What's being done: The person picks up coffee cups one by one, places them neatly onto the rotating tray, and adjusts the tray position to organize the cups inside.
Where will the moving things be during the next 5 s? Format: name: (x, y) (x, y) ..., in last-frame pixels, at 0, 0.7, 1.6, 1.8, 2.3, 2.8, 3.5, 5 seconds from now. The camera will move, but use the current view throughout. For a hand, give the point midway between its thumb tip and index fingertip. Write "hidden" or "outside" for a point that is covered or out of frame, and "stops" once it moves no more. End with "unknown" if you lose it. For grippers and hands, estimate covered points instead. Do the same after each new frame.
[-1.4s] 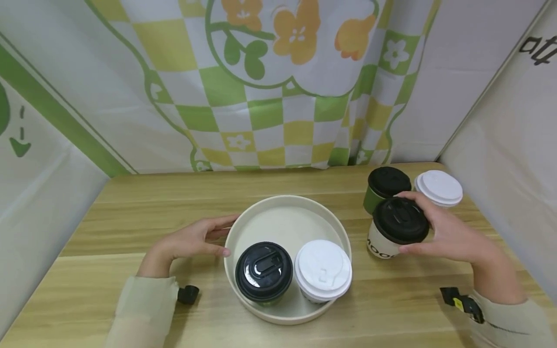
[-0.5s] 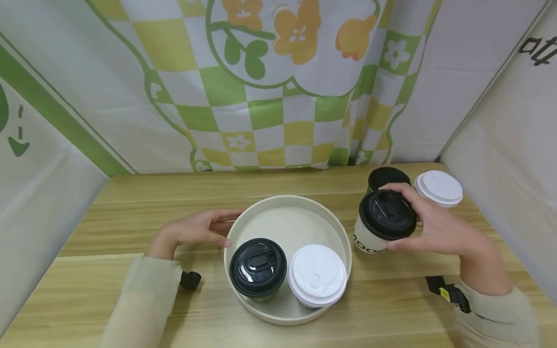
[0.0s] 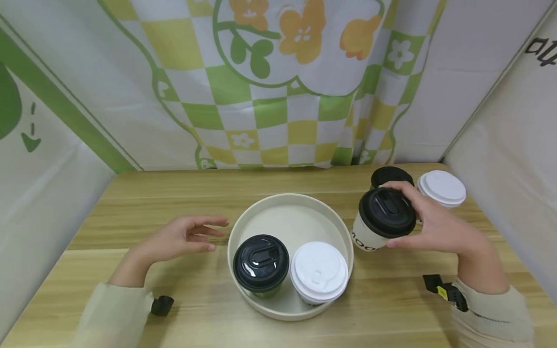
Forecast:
green cup with black lid: (262, 267) (261, 267) (254, 260) (252, 258) (251, 254) (251, 253) (251, 252) (249, 241)
white cup with white lid: (319, 274) (317, 273) (306, 279) (304, 279) (297, 281) (298, 280) (296, 279) (280, 279)
left hand: (217, 233) (224, 241) (228, 232) (229, 231) (233, 225) (228, 228) (223, 244) (228, 234)

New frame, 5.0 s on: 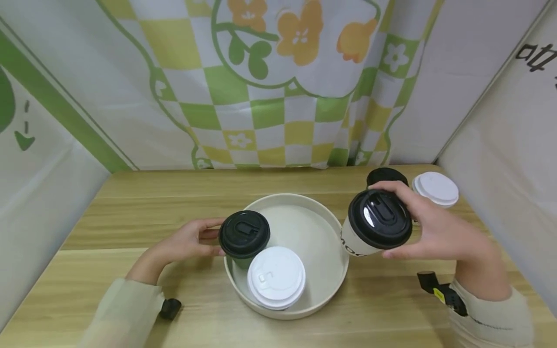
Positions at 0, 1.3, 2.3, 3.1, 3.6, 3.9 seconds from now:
white cup with black lid: (376, 223) (330, 257) (326, 263) stops
right hand: (364, 220) (321, 253) (316, 259) (317, 257) (327, 246) (333, 236)

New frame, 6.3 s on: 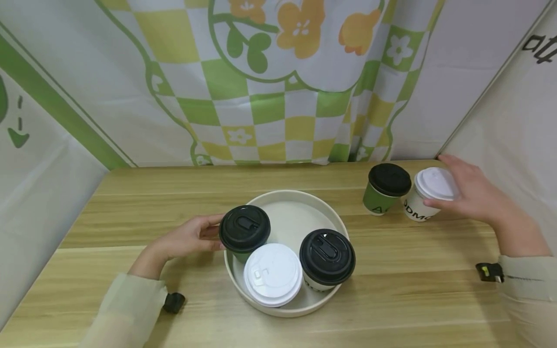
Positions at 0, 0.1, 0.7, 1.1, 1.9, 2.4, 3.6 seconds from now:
white cup with white lid: (431, 193) (431, 193) (431, 194) (430, 194) (440, 193) (441, 196) (409, 215)
right hand: (422, 178) (423, 179) (423, 183) (421, 184) (430, 184) (432, 187) (398, 211)

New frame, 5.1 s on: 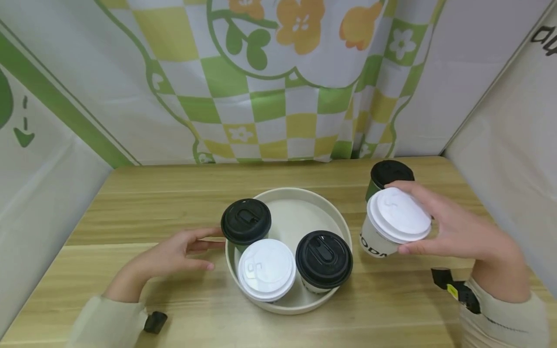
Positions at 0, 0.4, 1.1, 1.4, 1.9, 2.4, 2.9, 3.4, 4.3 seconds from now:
green cup with black lid: (247, 227) (248, 224) (251, 217) (252, 214) (255, 212) (254, 211) (256, 210) (260, 206) (265, 203)
white cup with white lid: (267, 271) (264, 268) (254, 263) (253, 260) (251, 258) (251, 257) (248, 255) (246, 250) (244, 243)
white cup with black lid: (323, 262) (320, 264) (311, 269) (307, 271) (304, 273) (305, 272) (300, 273) (292, 273) (284, 273)
left hand: (216, 245) (218, 242) (223, 233) (225, 230) (226, 226) (218, 240) (219, 241) (221, 237) (226, 231)

